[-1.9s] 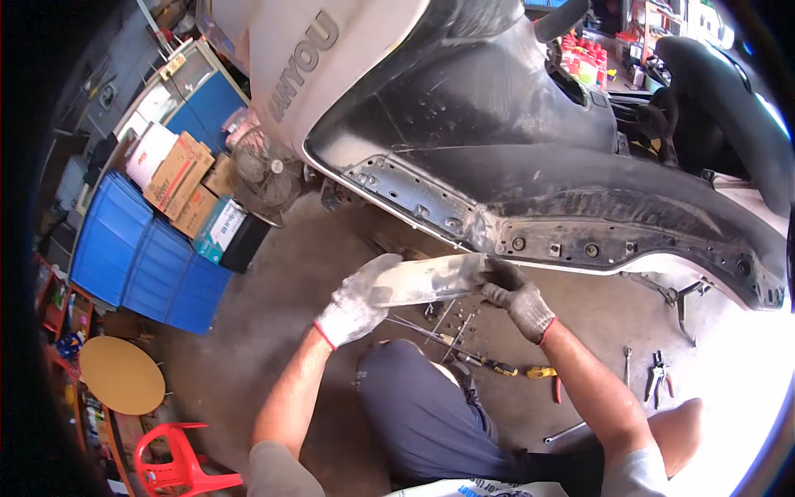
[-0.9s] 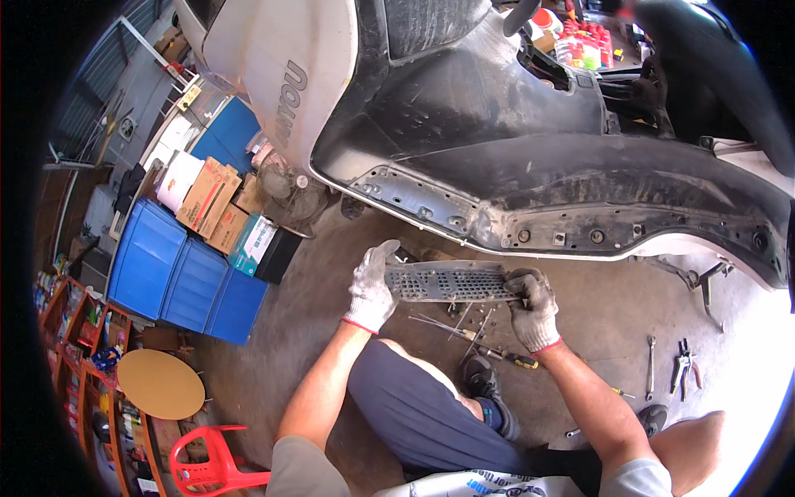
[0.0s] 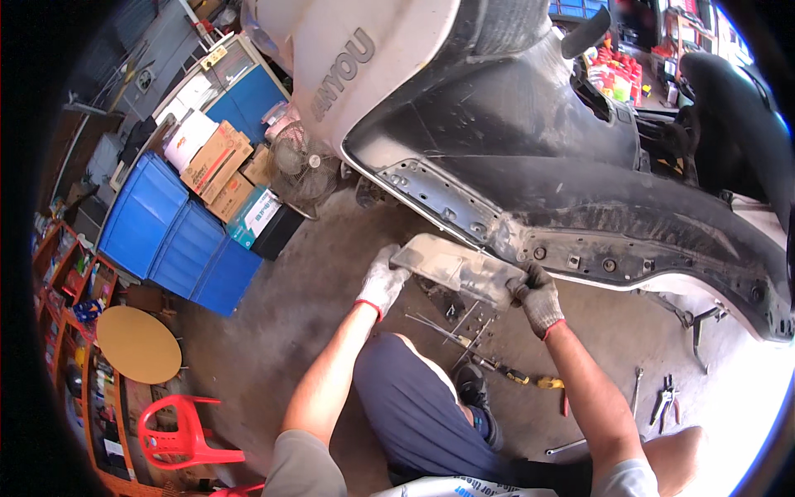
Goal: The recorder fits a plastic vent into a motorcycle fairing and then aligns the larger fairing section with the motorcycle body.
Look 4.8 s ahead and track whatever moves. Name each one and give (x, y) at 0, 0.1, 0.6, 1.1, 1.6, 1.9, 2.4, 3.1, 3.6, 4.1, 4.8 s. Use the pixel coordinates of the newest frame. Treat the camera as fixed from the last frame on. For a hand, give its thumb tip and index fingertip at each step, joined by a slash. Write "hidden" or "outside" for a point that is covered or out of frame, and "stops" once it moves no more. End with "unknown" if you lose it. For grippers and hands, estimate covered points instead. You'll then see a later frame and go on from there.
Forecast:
short grey plastic vent panel: (460, 268) (461, 253) (450, 217) (443, 204) (442, 196) (442, 195) (440, 193) (460, 186) (465, 183) (477, 179) (506, 163)
left hand: (409, 268)/(403, 252) (408, 250)/(401, 237) (429, 222)/(418, 222) (420, 208)/(402, 204) (421, 199)/(402, 194) (429, 205)/(411, 200) (442, 216)/(420, 211) (486, 233)/(441, 212) (479, 243)/(442, 216) (352, 413)/(344, 412) (317, 447)/(323, 434)
right hand: (510, 280)/(512, 270) (511, 266)/(513, 256) (504, 223)/(508, 210) (499, 221)/(505, 207) (483, 246)/(506, 206) (480, 243)/(501, 201) (482, 242)/(502, 203) (489, 238)/(504, 210) (489, 237)/(498, 213) (507, 234)/(516, 211) (516, 232)/(522, 218)

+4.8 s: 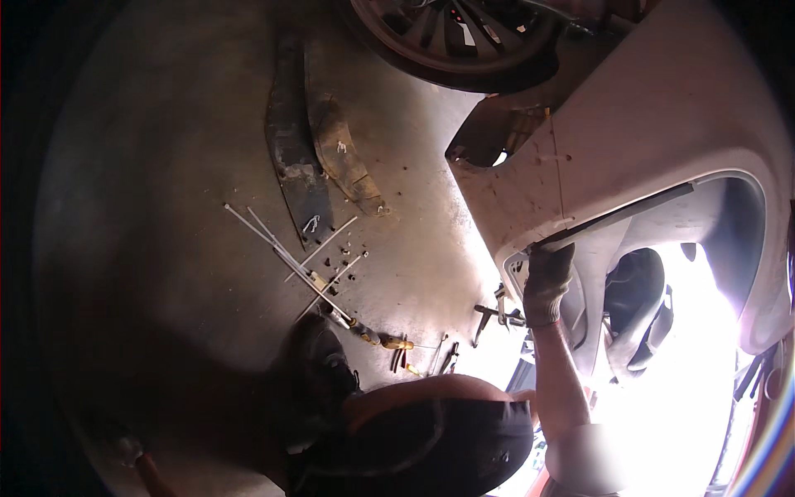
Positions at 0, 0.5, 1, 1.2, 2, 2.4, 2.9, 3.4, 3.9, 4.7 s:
short grey plastic vent panel: (615, 216) (615, 213) (593, 180) (598, 175) (577, 167) (581, 142) (592, 140) (579, 129) (583, 146) (547, 148)
right hand: (539, 244)/(550, 234) (529, 247)/(542, 244) (525, 233)/(543, 227) (543, 224)/(562, 213) (545, 210)/(554, 208) (540, 215)/(553, 199) (566, 180)/(614, 144) (568, 177)/(620, 132) (572, 184)/(631, 127) (486, 227)/(533, 189)

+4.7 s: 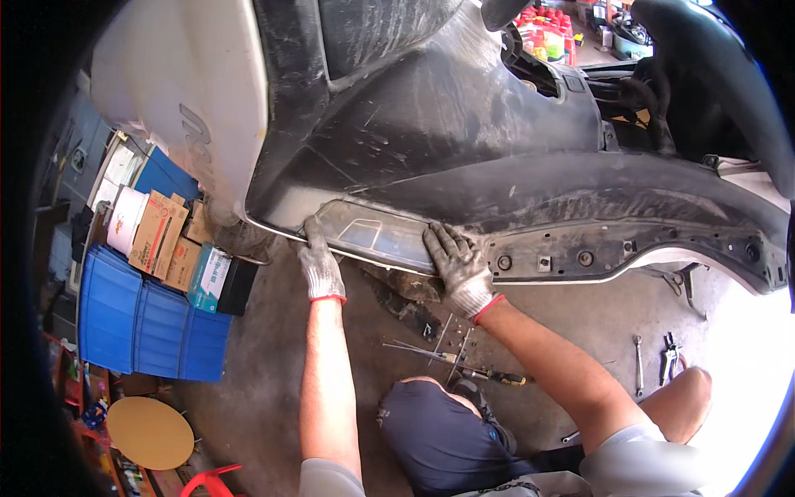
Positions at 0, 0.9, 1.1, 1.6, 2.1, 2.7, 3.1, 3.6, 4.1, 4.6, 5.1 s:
left hand: (310, 218)/(303, 222) (318, 217)/(317, 228) (321, 217)/(322, 232) (325, 213)/(311, 226) (333, 217)/(313, 237) (380, 222)/(324, 244) (379, 222)/(326, 243) (377, 222)/(324, 242) (381, 227)/(331, 246) (376, 222)/(333, 242) (421, 247)/(383, 258)
right hand: (426, 281)/(432, 229) (416, 267)/(427, 216) (418, 265)/(428, 214) (410, 268)/(410, 214) (397, 262)/(389, 207) (440, 282)/(448, 229) (447, 279)/(453, 224) (437, 304)/(442, 253) (444, 293)/(444, 245) (467, 272)/(471, 250) (431, 263)/(450, 254)

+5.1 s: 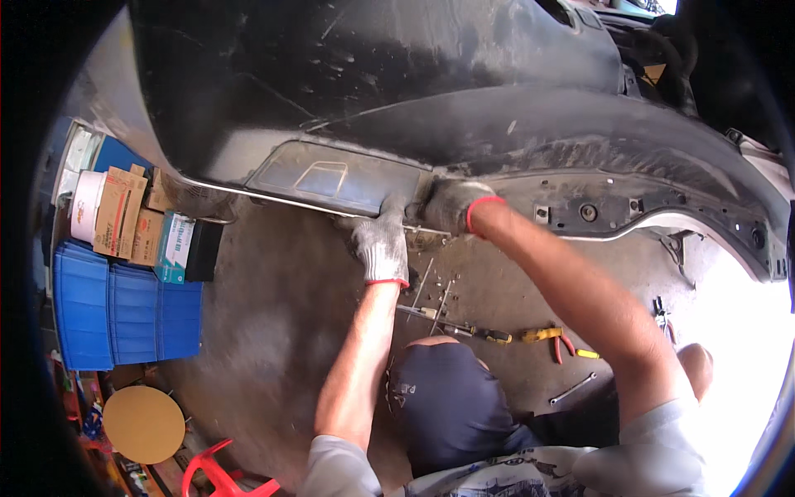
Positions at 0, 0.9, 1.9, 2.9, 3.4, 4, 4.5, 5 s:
short grey plastic vent panel: (344, 179) (345, 178) (295, 189) (275, 196) (261, 204) (276, 196) (333, 189) (325, 195)
left hand: (395, 196)/(352, 210) (411, 192)/(340, 212) (295, 167)/(277, 173) (290, 175)/(277, 171) (261, 183)/(265, 170) (292, 175)/(277, 176) (309, 157)/(279, 195) (304, 167)/(262, 178)
right hand: (407, 215)/(427, 204) (439, 206)/(428, 167) (360, 203)/(346, 153) (324, 212)/(302, 151) (308, 216)/(280, 172) (324, 200)/(304, 141) (411, 222)/(410, 168) (324, 220)/(306, 156)

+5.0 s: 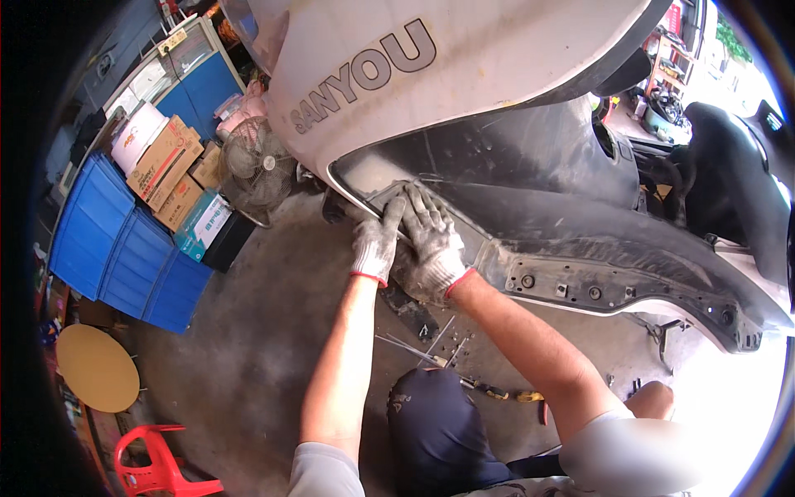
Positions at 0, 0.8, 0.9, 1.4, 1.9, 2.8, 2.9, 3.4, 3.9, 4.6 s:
short grey plastic vent panel: (435, 227) (431, 228) (435, 226) (433, 219) (472, 230) (447, 228) stops
long dusty brown fairing strip: (415, 286) (415, 286) (415, 286) (415, 286) (415, 286) (415, 286) (415, 286) (415, 286) (445, 301) (501, 311)
left hand: (402, 200)/(349, 195) (395, 203)/(357, 199) (378, 182)/(335, 185) (373, 183)/(336, 176) (370, 185)/(355, 187) (414, 235)/(398, 225) (420, 271)/(396, 252) (424, 314)/(405, 304) (430, 277)/(428, 268) (444, 315)/(428, 302)
right hand: (401, 249)/(408, 193) (471, 283)/(482, 240) (469, 283)/(481, 240) (450, 277)/(467, 231) (414, 239)/(411, 188) (533, 386)/(533, 378) (552, 400)/(550, 395) (551, 409)/(553, 410) (544, 412)/(547, 407) (526, 338)/(528, 329)

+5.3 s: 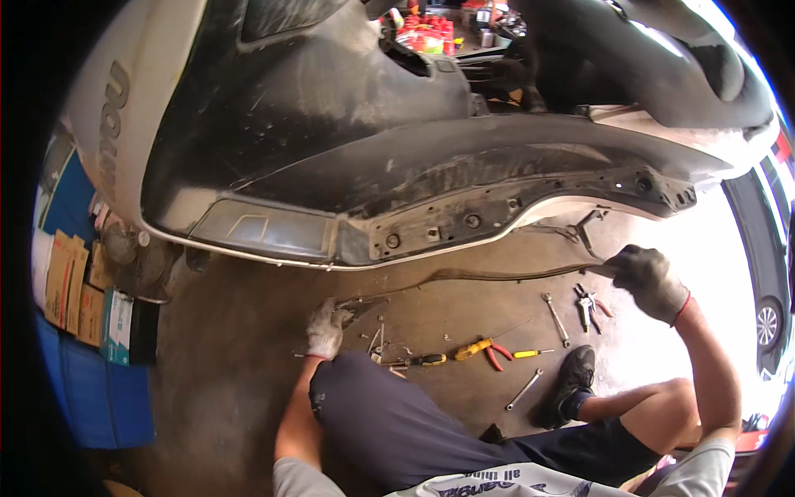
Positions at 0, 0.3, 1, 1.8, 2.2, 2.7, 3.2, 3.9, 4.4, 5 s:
long dusty brown fairing strip: (478, 276) (525, 284) (591, 162) (584, 174) (574, 185) (580, 181) (596, 178) (611, 169) (597, 171) (545, 188)
left hand: (340, 312)/(334, 302) (348, 298)/(350, 282) (440, 179)/(454, 148) (456, 207)/(461, 189) (463, 239)/(463, 204) (536, 202)/(556, 183) (557, 186)/(564, 172) (559, 167)/(560, 157) (544, 183)/(555, 167) (490, 228)/(488, 199)
right hand: (619, 279)/(611, 270) (668, 274)/(668, 259) (690, 175)/(687, 168) (694, 196)/(691, 192) (675, 202)/(670, 188) (674, 201)/(672, 184) (682, 189)/(680, 175) (689, 182)/(684, 172) (679, 188)/(679, 182) (678, 202)/(674, 189)

